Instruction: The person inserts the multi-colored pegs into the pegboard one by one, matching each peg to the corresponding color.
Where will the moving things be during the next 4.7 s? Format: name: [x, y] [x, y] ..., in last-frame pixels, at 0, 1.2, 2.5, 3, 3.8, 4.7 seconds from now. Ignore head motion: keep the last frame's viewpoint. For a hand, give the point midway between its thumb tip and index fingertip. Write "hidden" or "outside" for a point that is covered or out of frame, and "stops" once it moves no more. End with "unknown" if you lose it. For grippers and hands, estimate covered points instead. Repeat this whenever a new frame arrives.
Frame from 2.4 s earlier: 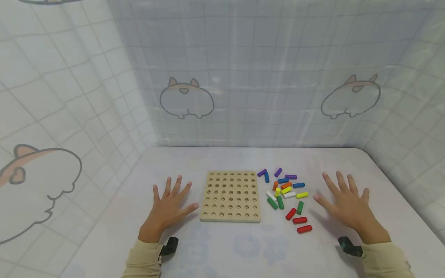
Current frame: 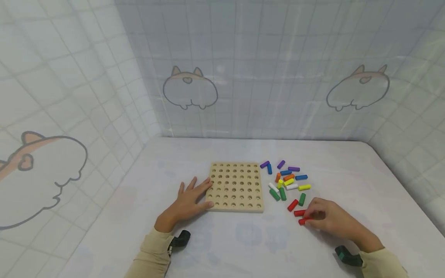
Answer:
red peg: [304, 222] [299, 189] [278, 162] [269, 158] [261, 160] [258, 162]
right hand: [299, 223] [293, 187] [274, 159] [265, 156] [256, 158] [253, 161]

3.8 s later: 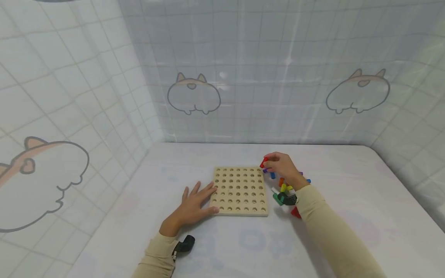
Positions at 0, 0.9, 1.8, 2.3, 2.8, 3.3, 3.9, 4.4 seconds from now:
right hand: [259, 161] [256, 164] [256, 163] [255, 164] [261, 161] [275, 164] [293, 177] [301, 191]

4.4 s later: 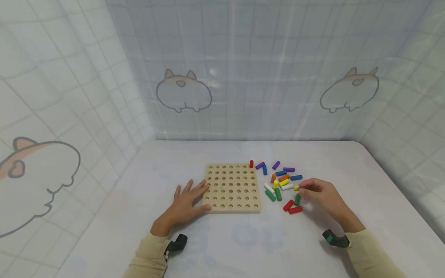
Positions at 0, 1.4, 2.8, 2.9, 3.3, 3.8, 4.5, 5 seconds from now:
red peg: [295, 210] [295, 211] [292, 189] [293, 187] [285, 171] [274, 161] [269, 157] [262, 154]
right hand: [294, 189] [290, 213] [289, 192] [290, 189] [282, 168] [269, 158] [265, 154] [256, 152]

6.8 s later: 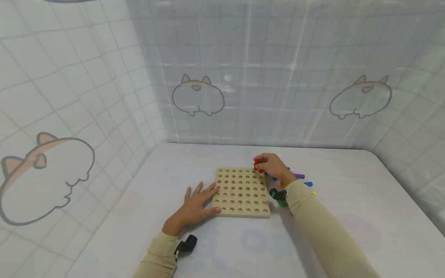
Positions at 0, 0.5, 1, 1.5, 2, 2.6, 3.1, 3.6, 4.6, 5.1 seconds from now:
right hand: [249, 163] [249, 166] [249, 165] [249, 166] [248, 167] [258, 164] [272, 168] [287, 174] [297, 198] [294, 203]

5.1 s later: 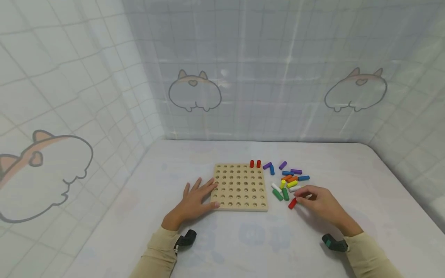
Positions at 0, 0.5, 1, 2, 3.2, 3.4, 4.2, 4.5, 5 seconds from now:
red peg: [293, 203] [292, 204] [291, 205] [290, 204] [295, 191] [294, 184] [290, 172] [288, 172] [285, 168]
right hand: [290, 200] [289, 205] [286, 208] [283, 209] [289, 193] [289, 187] [285, 169] [284, 168] [281, 163]

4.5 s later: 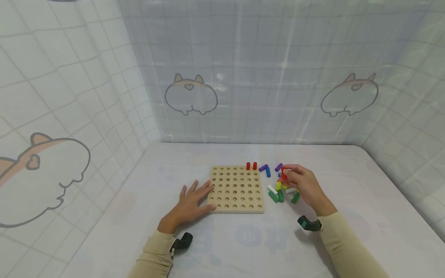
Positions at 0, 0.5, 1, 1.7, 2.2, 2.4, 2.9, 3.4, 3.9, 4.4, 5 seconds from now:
red peg: [284, 173] [280, 169] [275, 165] [266, 158] [260, 155] [257, 154] [248, 155] [243, 161] [240, 165] stops
right hand: [279, 169] [276, 165] [272, 161] [261, 155] [254, 152] [251, 152] [241, 154] [236, 160] [234, 164] [233, 165] [236, 161]

